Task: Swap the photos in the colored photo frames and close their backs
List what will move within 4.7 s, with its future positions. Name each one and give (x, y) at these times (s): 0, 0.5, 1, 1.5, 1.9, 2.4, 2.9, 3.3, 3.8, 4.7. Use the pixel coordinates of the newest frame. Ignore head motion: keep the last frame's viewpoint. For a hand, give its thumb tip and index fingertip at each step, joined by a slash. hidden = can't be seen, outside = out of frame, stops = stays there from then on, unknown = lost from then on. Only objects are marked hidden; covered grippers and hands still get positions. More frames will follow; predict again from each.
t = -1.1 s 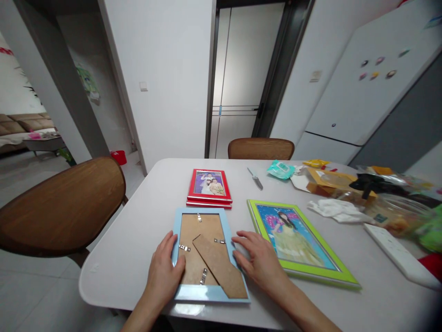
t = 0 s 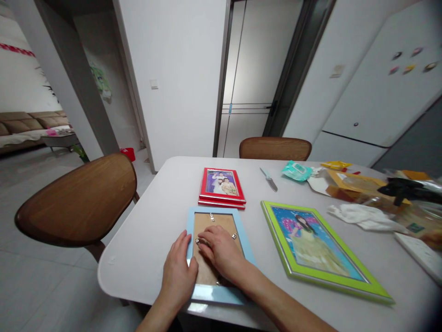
light blue photo frame: (218, 254) (220, 253) (223, 257) (224, 258) (231, 262) (227, 256) (235, 255) (229, 257) (231, 259) (227, 258)
brown backing board of the blue frame: (218, 251) (218, 250) (222, 254) (222, 256) (220, 252) (155, 251) (151, 253) stops
pink portrait photo with paper insert: hidden hidden hidden hidden hidden (225, 254) (232, 249) (204, 238) (191, 251) (246, 256)
left hand: (191, 257)/(192, 234) (191, 257)/(192, 235) (194, 263)/(195, 240) (196, 262)/(192, 238) (200, 244)/(201, 244) (141, 241)/(140, 245) (243, 277)/(226, 231) (198, 246)/(192, 214) (177, 248)/(176, 238) (225, 293)/(217, 252)
right hand: (205, 245)/(200, 242) (215, 264)/(211, 261) (214, 222)/(211, 221) (225, 260)/(220, 246) (223, 252)/(215, 237) (252, 247)/(249, 230) (256, 233)/(255, 213) (252, 242)/(253, 221) (248, 244)/(243, 232) (258, 242)/(249, 219)

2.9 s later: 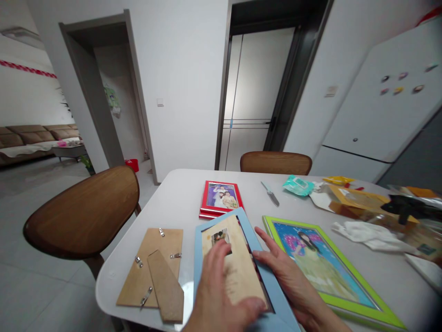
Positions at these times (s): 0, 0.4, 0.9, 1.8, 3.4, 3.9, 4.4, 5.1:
light blue photo frame: (235, 272) (230, 275) (231, 277) (226, 274) (217, 256) (217, 256) (229, 266) (222, 265)
brown backing board of the blue frame: (154, 267) (154, 267) (154, 267) (154, 267) (122, 288) (191, 274) (226, 264) (221, 257)
pink portrait photo with paper insert: (232, 266) (203, 252) (191, 267) (246, 273) (220, 251) (220, 251) hidden hidden
left hand: (243, 296)/(226, 247) (198, 260)/(193, 228) (177, 262)/(176, 253) (225, 314)/(217, 268) outside/(139, 285) (198, 327)/(192, 282) (226, 322)/(217, 296) (217, 331)/(206, 308)
right hand: (255, 249)/(255, 228) (252, 259)/(254, 237) (248, 261)/(244, 248) (258, 259)/(249, 234) unknown

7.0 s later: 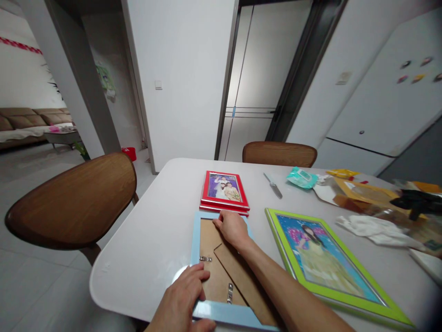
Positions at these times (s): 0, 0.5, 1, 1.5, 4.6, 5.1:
light blue photo frame: (227, 262) (265, 257) (321, 249) (334, 253) hidden (328, 256)
pink portrait photo with paper insert: hidden hidden (323, 247) (335, 252) hidden (328, 255)
red photo frame: (224, 188) (224, 188) (224, 188) (224, 188) (215, 246) (226, 282)
brown backing board of the red frame: hidden hidden hidden hidden (193, 257) (222, 293)
right hand: (216, 220)/(219, 223) (279, 245)/(267, 240) (339, 247)/(317, 231) (357, 249)/(349, 241) (209, 239)/(210, 233) (232, 277)/(216, 267)

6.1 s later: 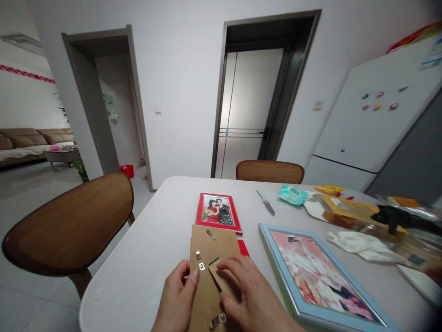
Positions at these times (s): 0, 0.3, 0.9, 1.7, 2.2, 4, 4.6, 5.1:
red photo frame: (240, 263) (226, 295) (235, 295) (226, 290) (222, 295) (214, 291) (226, 290) (229, 292)
brown backing board of the red frame: (215, 279) (162, 279) (152, 278) stops
purple wedding photo with paper insert: hidden (225, 293) (235, 294) (225, 285) (179, 285) (226, 284) (230, 288) (229, 290)
left hand: (198, 269)/(202, 266) (149, 265)/(149, 267) (183, 286)/(177, 257) (246, 294)/(231, 240) (161, 273)/(154, 249) unknown
right hand: (231, 292)/(218, 271) (248, 283)/(244, 264) (260, 268)/(259, 246) (250, 265)/(251, 238) (251, 284)/(244, 263) (244, 252)/(233, 249) (240, 255)/(232, 244) (238, 258)/(229, 250)

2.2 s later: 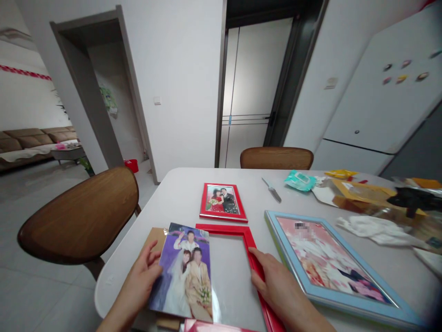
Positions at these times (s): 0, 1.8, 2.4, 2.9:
purple wedding photo with paper insert: (185, 272) (231, 270) (235, 273) (235, 276)
right hand: (256, 269)/(249, 249) (248, 239)/(237, 237) (245, 243)/(237, 232) (243, 245)/(234, 237)

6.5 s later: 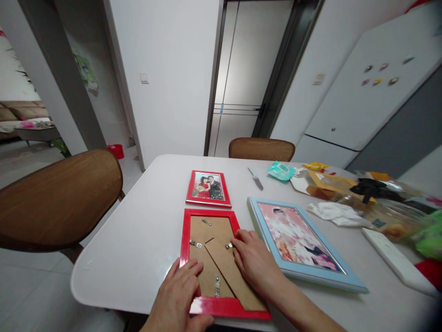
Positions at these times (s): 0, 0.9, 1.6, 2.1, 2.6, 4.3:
red photo frame: (217, 261) (215, 258) (213, 258) (214, 245) (280, 232) (280, 218)
brown backing board of the red frame: (215, 258) (214, 256) (212, 257) (218, 244) hidden hidden
purple wedding photo with paper insert: hidden hidden hidden hidden (281, 229) (281, 218)
left hand: (205, 319)/(203, 302) (210, 323)/(202, 300) (203, 301)/(200, 297) unknown
right hand: (237, 248)/(231, 246) (197, 238)/(196, 242) (207, 215)/(209, 218) (252, 242)/(236, 240) (322, 229)/(299, 224) unknown

